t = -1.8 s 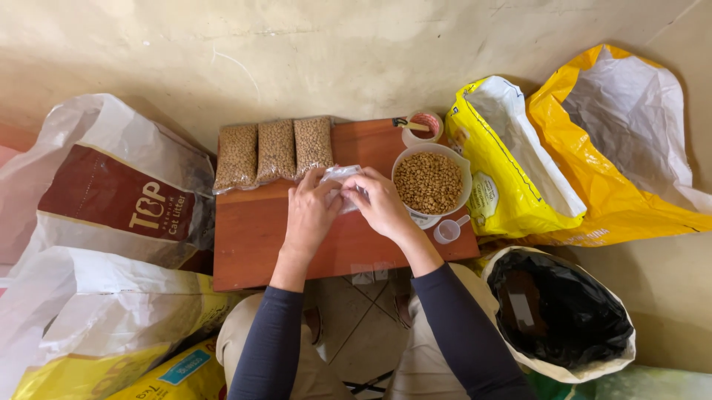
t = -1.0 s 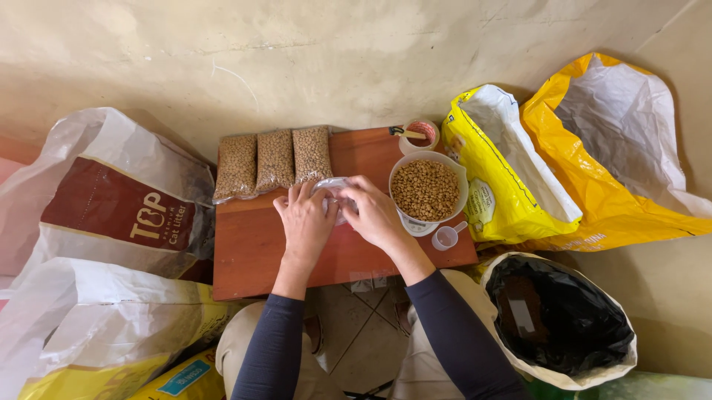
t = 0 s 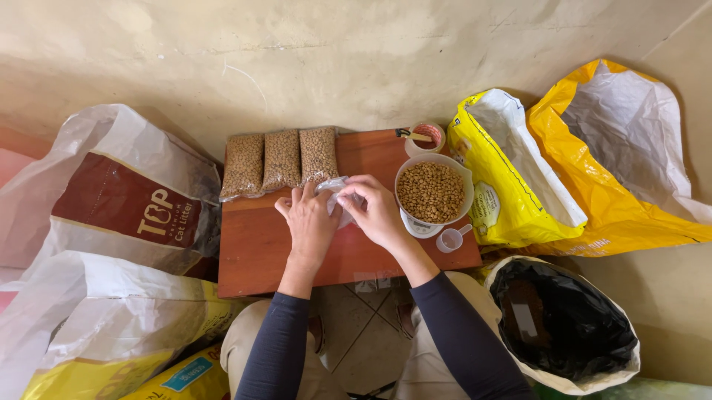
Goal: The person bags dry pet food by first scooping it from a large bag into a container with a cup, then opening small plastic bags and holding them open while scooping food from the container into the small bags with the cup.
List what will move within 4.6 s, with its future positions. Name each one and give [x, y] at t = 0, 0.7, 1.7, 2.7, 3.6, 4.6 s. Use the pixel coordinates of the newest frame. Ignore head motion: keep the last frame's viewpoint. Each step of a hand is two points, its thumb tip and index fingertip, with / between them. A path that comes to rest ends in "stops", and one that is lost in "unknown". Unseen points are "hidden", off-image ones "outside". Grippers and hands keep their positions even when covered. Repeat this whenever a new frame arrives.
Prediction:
pack of plastic bags with red and white label: [338, 202] [335, 208] [267, 229] [244, 235] stops
small clear plastic bag: hidden hidden [356, 195] [341, 230] [353, 214] [353, 208]
left hand: [340, 205]/[332, 199] [324, 215]/[326, 203] [258, 223]/[268, 215] [343, 233]/[340, 224] [357, 187]/[351, 184] [360, 190]/[350, 182]
right hand: [340, 198]/[339, 194] [344, 192]/[344, 193] [386, 167]/[377, 171] [368, 190]/[365, 184] [352, 192]/[354, 182] [350, 190]/[359, 170]

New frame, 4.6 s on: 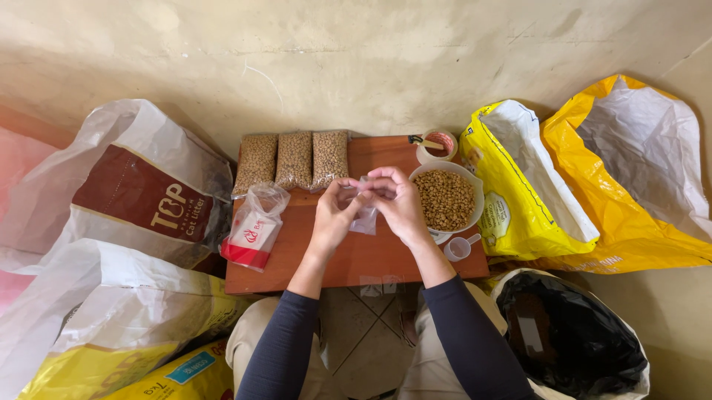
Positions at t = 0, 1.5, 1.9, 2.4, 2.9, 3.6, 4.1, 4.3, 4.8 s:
small clear plastic bag: [362, 211] [343, 193] [352, 190] [345, 208] [351, 212] [364, 196] [367, 199] [366, 192] [347, 198]
left hand: [370, 194]/[361, 185] [324, 183]/[328, 184] [333, 182]/[337, 187] [332, 181]/[333, 192] [333, 182]/[336, 200] [351, 200]/[352, 191] [348, 198]/[346, 185] [352, 188]/[349, 186] [344, 207]/[342, 199]
right hand: [360, 193]/[369, 175] [358, 193]/[359, 183] [370, 183]/[368, 180] [350, 196]/[349, 198] [360, 199]/[362, 209] [385, 195]/[388, 181] [386, 195]/[389, 178] [384, 191]/[381, 166] [359, 208]/[355, 208]

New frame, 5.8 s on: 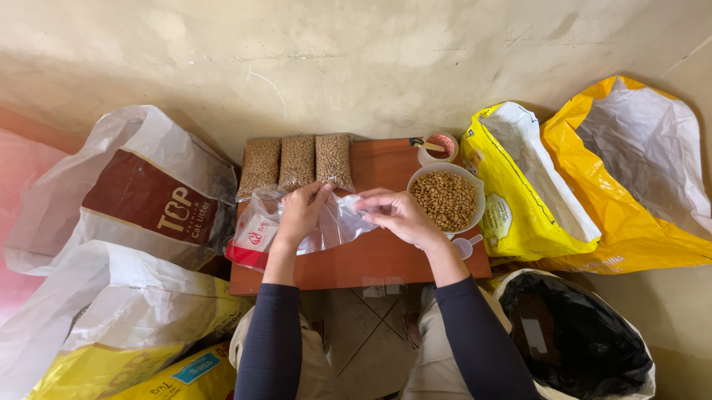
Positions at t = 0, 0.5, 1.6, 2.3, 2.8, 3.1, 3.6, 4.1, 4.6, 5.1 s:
small clear plastic bag: [339, 220] [343, 190] [360, 219] [358, 221] [336, 204] [349, 217] [347, 211] [345, 219] [338, 225] [350, 218]
small clear measuring cup: [463, 248] [463, 248] [463, 248] [463, 248] [463, 248] [463, 248] [469, 261] [446, 205] [455, 176] [442, 179]
left hand: [331, 188]/[330, 201] [360, 205]/[350, 200] [347, 212]/[359, 220] [343, 215]/[354, 209] [319, 206]/[344, 187] [346, 206]/[350, 199] [331, 203]/[335, 197] [342, 205]/[337, 201] [333, 207]/[327, 207] [345, 192]/[342, 192]
right hand: [366, 219]/[355, 206] [365, 201]/[356, 198] [369, 234]/[363, 213] [372, 216]/[359, 203] [502, 227]/[508, 223] [485, 231]/[489, 237] [483, 243]/[485, 253] [461, 203]/[463, 201] [456, 192]/[458, 191] [453, 185]/[453, 183]

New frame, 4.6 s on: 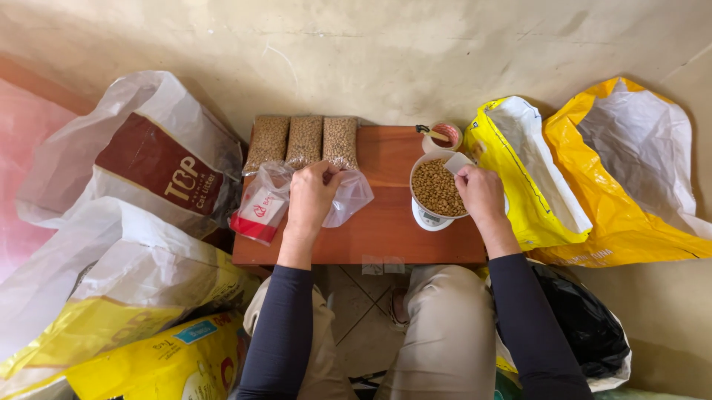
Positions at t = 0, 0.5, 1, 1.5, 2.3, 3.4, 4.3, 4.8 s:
small clear plastic bag: [348, 197] [359, 192] [356, 199] [358, 200] [351, 199] [366, 171] [355, 158] [350, 158]
small clear measuring cup: [458, 164] [447, 166] [378, 159] [407, 142] [443, 155] [436, 148] [376, 120] [365, 126]
left hand: [344, 179]/[339, 179] [357, 167]/[353, 167] [355, 172]/[353, 171] [351, 173]/[351, 174] [348, 174]/[341, 181] [361, 161]/[362, 158] [345, 147]/[345, 144] [342, 144]/[343, 143]
right hand: [459, 180]/[460, 178] [457, 171]/[457, 170] [386, 180]/[383, 177] [410, 163]/[410, 158] [448, 171]/[445, 167] [449, 158]/[450, 157] [385, 144]/[383, 140] [372, 153]/[371, 149]

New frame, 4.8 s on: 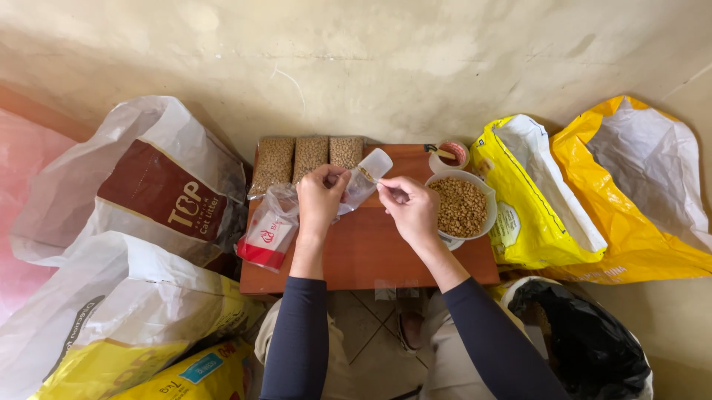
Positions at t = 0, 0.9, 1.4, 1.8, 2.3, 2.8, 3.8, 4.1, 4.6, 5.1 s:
small clear plastic bag: [356, 191] [327, 191] [283, 191] [310, 197] [332, 203] [347, 203] [382, 205] [370, 206] [376, 220] [367, 212]
small clear measuring cup: [374, 166] [467, 192] [456, 194] stops
left hand: [347, 177]/[348, 176] [308, 175]/[311, 170] [257, 173]/[255, 171] [298, 179]/[298, 171] [320, 187]/[323, 177] [338, 188]/[341, 175] [361, 205]/[365, 195] [358, 196]/[363, 187] [364, 209]/[371, 209] [352, 205]/[366, 199]
right hand: [380, 187]/[378, 183] [468, 204]/[466, 201] [446, 197]/[460, 184] [323, 262]/[322, 256] [296, 282]/[300, 276] [432, 205]/[437, 203] [397, 211]/[390, 189] [385, 207]/[378, 196] [386, 224]/[374, 201] [449, 188]/[454, 183]

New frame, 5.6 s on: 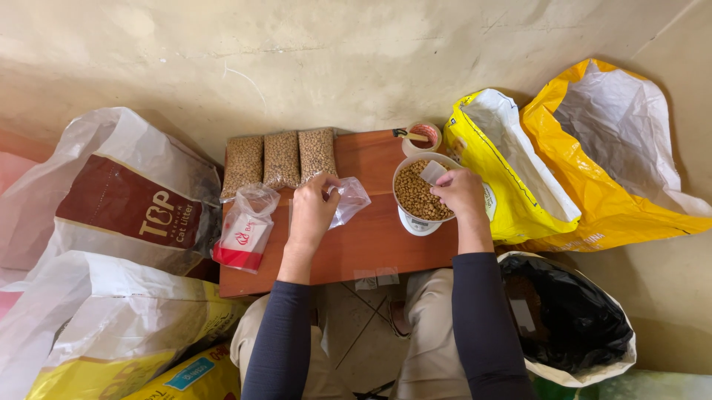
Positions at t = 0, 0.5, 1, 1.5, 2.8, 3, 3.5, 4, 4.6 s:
small clear measuring cup: [433, 172] [421, 166] [407, 161] [349, 164] [409, 148] [411, 148] [408, 159] [418, 157] [430, 175]
left hand: [333, 195]/[339, 188] [339, 188]/[333, 197] [335, 187]/[334, 194] [334, 186]/[333, 193] [340, 198]/[337, 205] [336, 200]/[332, 206] [336, 202]/[331, 208] [335, 186]/[333, 191] [345, 190]/[343, 195]
right hand: [435, 193]/[439, 186] [427, 184]/[425, 181] [418, 170]/[419, 167] [363, 185]/[359, 178] [423, 165]/[421, 158] [422, 167]/[420, 160] [420, 177]/[417, 171] [428, 173]/[425, 166] [435, 193]/[435, 188]

